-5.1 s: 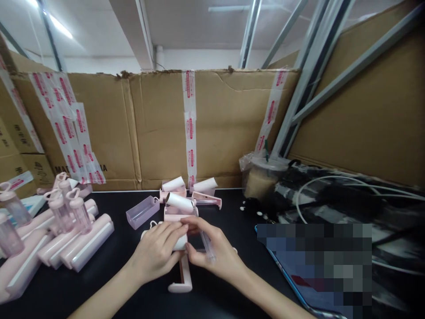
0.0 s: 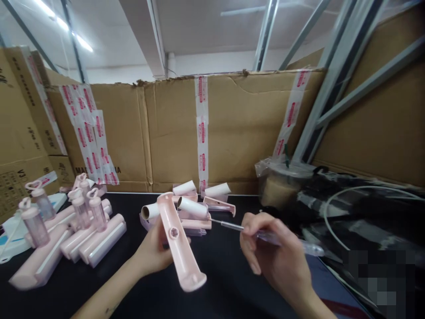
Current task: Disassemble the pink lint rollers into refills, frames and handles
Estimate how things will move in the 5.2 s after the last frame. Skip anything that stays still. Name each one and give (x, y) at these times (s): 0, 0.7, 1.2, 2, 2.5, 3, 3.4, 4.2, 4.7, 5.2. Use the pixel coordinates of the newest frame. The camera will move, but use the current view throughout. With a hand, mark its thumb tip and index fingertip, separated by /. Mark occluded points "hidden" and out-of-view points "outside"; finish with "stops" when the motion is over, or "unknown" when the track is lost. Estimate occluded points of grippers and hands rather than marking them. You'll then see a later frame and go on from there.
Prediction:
pink roller frame: (178, 241) (195, 254) (194, 253) (191, 253) (187, 252) (186, 251) (186, 251) (186, 254) (185, 253) (189, 251)
translucent roller handle with heart loop: (165, 243) (174, 257) (173, 252) (170, 245) (168, 245) (168, 244) (167, 243) (167, 245) (166, 245) (170, 243)
clear-handled metal pry tool: (269, 237) (260, 256) (258, 250) (245, 246) (233, 242) (233, 244) (232, 245) (232, 248) (231, 251) (239, 251)
left hand: (180, 239)/(175, 218) (195, 267)/(206, 255) unknown
right hand: (282, 215)/(250, 219) (241, 235)/(235, 264) (242, 234)/(232, 253) (223, 247)/(221, 249) (217, 241)/(211, 240) (215, 244)/(206, 243) (214, 243)/(206, 243) (215, 248)/(210, 250) (213, 250)/(210, 253) (220, 249)/(209, 242)

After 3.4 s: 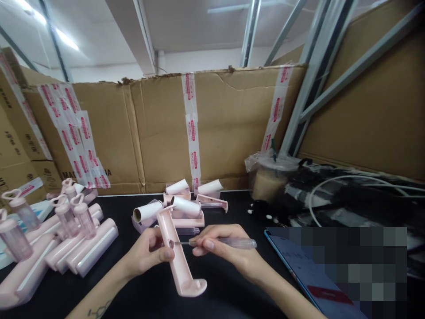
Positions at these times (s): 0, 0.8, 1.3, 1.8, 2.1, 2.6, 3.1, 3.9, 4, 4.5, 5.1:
pink roller frame: (177, 252) (178, 255) (177, 254) (181, 251) (183, 262) (182, 262) (180, 267) (179, 265) (179, 264) (178, 262) (181, 265)
translucent roller handle with heart loop: (158, 245) (158, 247) (157, 247) (162, 245) (162, 253) (161, 254) (160, 256) (159, 254) (160, 253) (159, 252) (160, 256)
clear-handled metal pry tool: (222, 243) (223, 246) (222, 248) (229, 248) (230, 246) (228, 248) (220, 250) (221, 251) (221, 251) (220, 252) (229, 252)
left hand: (174, 250)/(173, 249) (173, 253)/(174, 254) (174, 256)/(173, 251) (180, 256)/(184, 243) (177, 265)/(183, 257) (177, 266)/(176, 261) (177, 271)/(174, 265) (176, 268)/(174, 264) (175, 267)/(174, 264) (175, 265)/(179, 258) (179, 269)/(175, 260)
right hand: (205, 242)/(196, 242) (206, 247)/(200, 249) (204, 249)/(201, 253) (210, 248)/(200, 241) (213, 246)/(205, 245) (210, 251)/(203, 251) (207, 253)/(196, 252) (208, 253)/(195, 257) (207, 253)/(195, 256) (208, 252)/(195, 257) (210, 251)/(199, 260)

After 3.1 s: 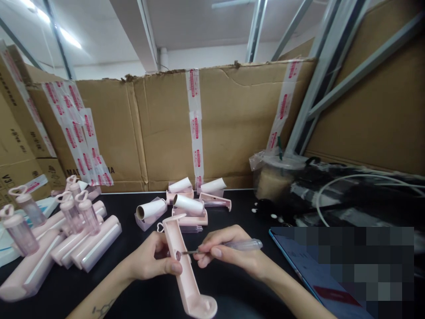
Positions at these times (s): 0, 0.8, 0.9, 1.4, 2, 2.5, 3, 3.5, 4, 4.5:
pink roller frame: (184, 265) (183, 263) (184, 261) (182, 260) (185, 263) (187, 270) (187, 270) (185, 269) (188, 266) (193, 256)
clear-handled metal pry tool: (226, 248) (227, 249) (227, 249) (226, 251) (236, 251) (235, 252) (230, 252) (226, 253) (235, 250) (232, 243)
left hand: (182, 269)/(178, 262) (180, 266)/(178, 262) (180, 265)/(178, 261) (180, 262)/(183, 255) (183, 267)/(179, 258) (188, 275)/(183, 267) (188, 279)/(183, 268) (185, 277)/(182, 267) (188, 273)/(184, 261) (189, 260)/(188, 250)
right hand: (213, 252)/(201, 250) (213, 252)/(200, 255) (213, 252)/(200, 254) (213, 250)/(200, 255) (216, 249)/(204, 258) (216, 251)/(205, 264) (215, 253)/(204, 268) (214, 254)/(203, 269) (215, 247)/(206, 258) (211, 243)/(205, 239)

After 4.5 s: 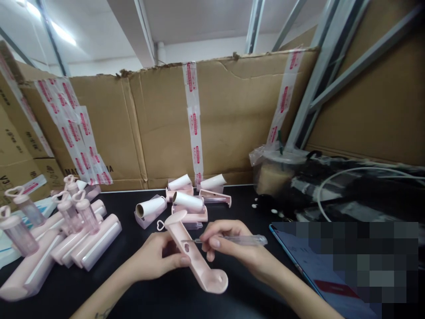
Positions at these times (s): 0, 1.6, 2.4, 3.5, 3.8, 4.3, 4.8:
pink roller frame: (193, 253) (183, 235) (160, 242) (188, 254) (189, 255) (188, 256) (190, 265)
translucent roller handle with heart loop: (171, 249) hidden (170, 229) (169, 250) (169, 252) (168, 251) (169, 259)
clear-handled metal pry tool: (231, 240) (209, 255) (261, 215) (240, 241) (235, 236) (238, 239) (231, 238)
left hand: (188, 258)/(187, 247) (198, 254)/(195, 255) (180, 232)/(173, 223) (187, 261)/(188, 249) (187, 261)/(185, 255) (186, 260)/(188, 257) (188, 270)/(186, 265)
right hand: (210, 241)/(204, 237) (177, 255)/(189, 238) (242, 203)/(231, 202) (214, 223)/(217, 244) (212, 218)/(214, 239) (217, 219)/(219, 239) (212, 219)/(215, 240)

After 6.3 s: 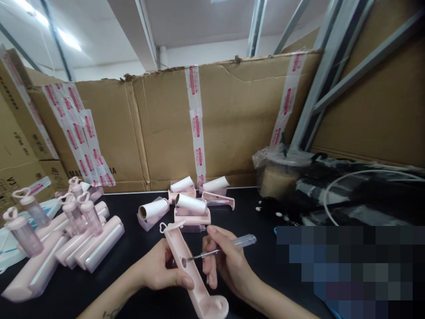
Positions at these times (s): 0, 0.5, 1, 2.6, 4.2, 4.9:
white lint refill roll: (154, 209) (154, 209) (154, 209) (143, 199) (150, 187) (150, 187)
pink roller frame: (190, 270) (189, 268) (183, 245) (144, 200) stops
translucent roller handle with heart loop: (171, 262) (169, 260) (162, 246) (127, 242) (145, 208) (145, 208)
clear-handled metal pry tool: (224, 248) (224, 248) (241, 227) (161, 221) (231, 231) (231, 226)
translucent purple roller cover: (151, 221) (151, 221) (151, 221) (140, 208) (149, 194) (149, 194)
pink lint roller with refill and handle: (101, 243) (101, 243) (101, 243) (101, 243) (102, 242) (189, 229)
left hand: (194, 285)/(186, 267) (194, 286)/(187, 265) (188, 253)/(185, 240) (143, 242)/(155, 225) (99, 234)/(81, 226) (165, 230)/(179, 226)
right hand: (211, 223)/(211, 249) (210, 224)/(209, 248) (233, 206)/(219, 220) (155, 214)/(152, 212) (239, 217)/(226, 218) (202, 213)/(188, 209)

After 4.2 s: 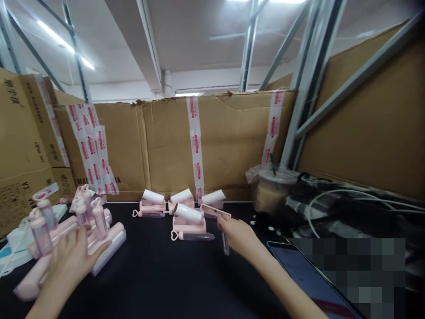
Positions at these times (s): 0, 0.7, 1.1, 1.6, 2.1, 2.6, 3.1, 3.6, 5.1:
clear-handled metal pry tool: (225, 241) (225, 236) (225, 236) (225, 236) (225, 236) (229, 244) (232, 252) (224, 208) (185, 277)
pink lint roller with refill and handle: (105, 247) (187, 237) (187, 237) (134, 213) (153, 225) (187, 230) (170, 260) (156, 283) (154, 264)
translucent purple roller cover: hidden (190, 229) (190, 220) (160, 234) (155, 230) (150, 225) (148, 222) stops
left hand: (104, 239)/(87, 230) (166, 236)/(178, 233) (188, 263)/(189, 249) (108, 200)/(119, 206) (133, 210)/(142, 220) (159, 234)/(155, 208) (171, 245)/(172, 239) (166, 285)/(171, 263) (165, 230)/(164, 237)
right hand: (232, 229)/(221, 230) (198, 221)/(187, 218) (195, 224)/(192, 219) (175, 217)/(174, 219) (162, 210)/(160, 209) (193, 222)/(191, 217) (226, 245)/(222, 236) (219, 216)/(215, 204) (183, 271)/(176, 279)

